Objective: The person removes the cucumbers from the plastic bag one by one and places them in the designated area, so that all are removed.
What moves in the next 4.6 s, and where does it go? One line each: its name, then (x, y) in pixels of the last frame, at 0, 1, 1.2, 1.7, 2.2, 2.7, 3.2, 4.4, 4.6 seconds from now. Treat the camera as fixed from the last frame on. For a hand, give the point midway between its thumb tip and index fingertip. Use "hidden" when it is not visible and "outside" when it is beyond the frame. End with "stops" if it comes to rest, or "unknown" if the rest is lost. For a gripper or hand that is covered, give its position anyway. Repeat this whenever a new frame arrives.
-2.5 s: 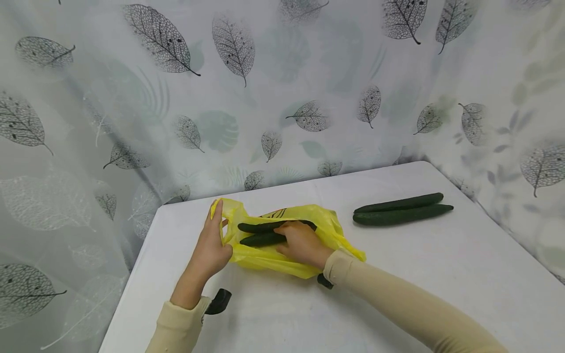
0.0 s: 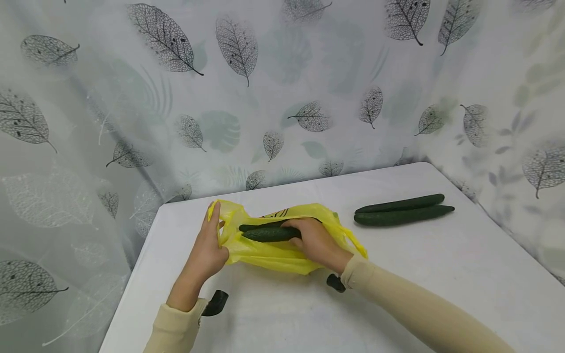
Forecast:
dark green cucumber: (284, 233) (269, 235) (268, 230) (301, 185) (337, 150) (370, 149) (389, 185) (407, 228) (408, 229)
right hand: (287, 234) (270, 238) (271, 232) (300, 189) (336, 156) (369, 154) (383, 186) (406, 228) (407, 230)

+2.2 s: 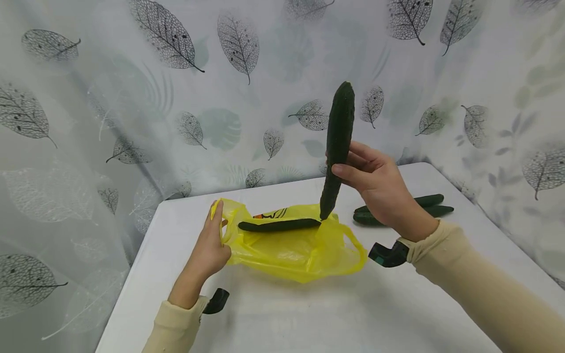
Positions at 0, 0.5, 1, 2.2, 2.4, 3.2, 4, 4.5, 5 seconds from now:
dark green cucumber: (338, 149) (371, 148) (389, 184) (407, 228) (407, 229) (412, 230) (417, 231) (423, 230) (423, 230)
right hand: (337, 155) (370, 154) (383, 185) (405, 228) (406, 230) (410, 230) (415, 228) (361, 212) (300, 227)

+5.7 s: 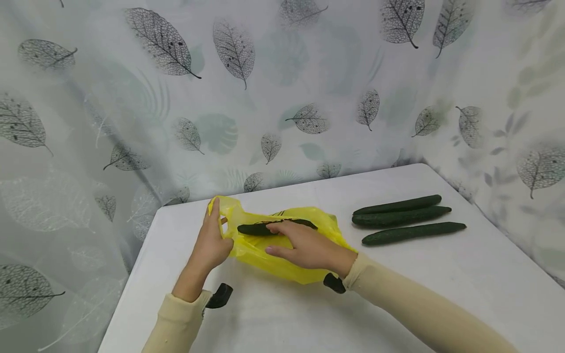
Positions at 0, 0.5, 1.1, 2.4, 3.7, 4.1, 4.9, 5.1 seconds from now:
dark green cucumber: (275, 226) (276, 226) (275, 229) (278, 235) (277, 238) (277, 238) (281, 229) (281, 228)
right hand: (268, 239) (269, 235) (277, 234) (281, 240) (282, 237) (282, 234) (290, 224) (291, 224)

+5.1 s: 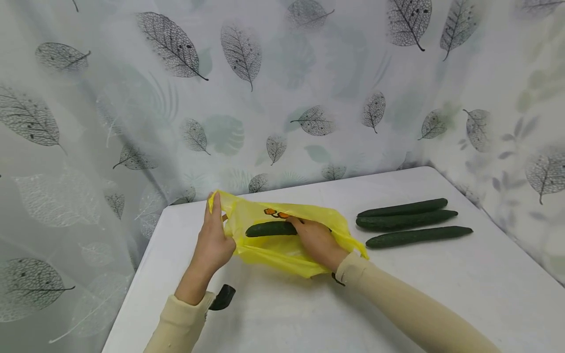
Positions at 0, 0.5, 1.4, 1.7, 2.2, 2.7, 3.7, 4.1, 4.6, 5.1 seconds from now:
dark green cucumber: (285, 228) (280, 233) (277, 233) (281, 227) (301, 183) (319, 157) (355, 203) (378, 218) (405, 236) (417, 245)
left hand: (222, 215) (224, 216) (221, 216) (220, 216) (214, 215) (211, 215) stops
right hand: (295, 225) (288, 231) (281, 233) (282, 225) (302, 185) (320, 166) (354, 204) (374, 220) (401, 236) (412, 246)

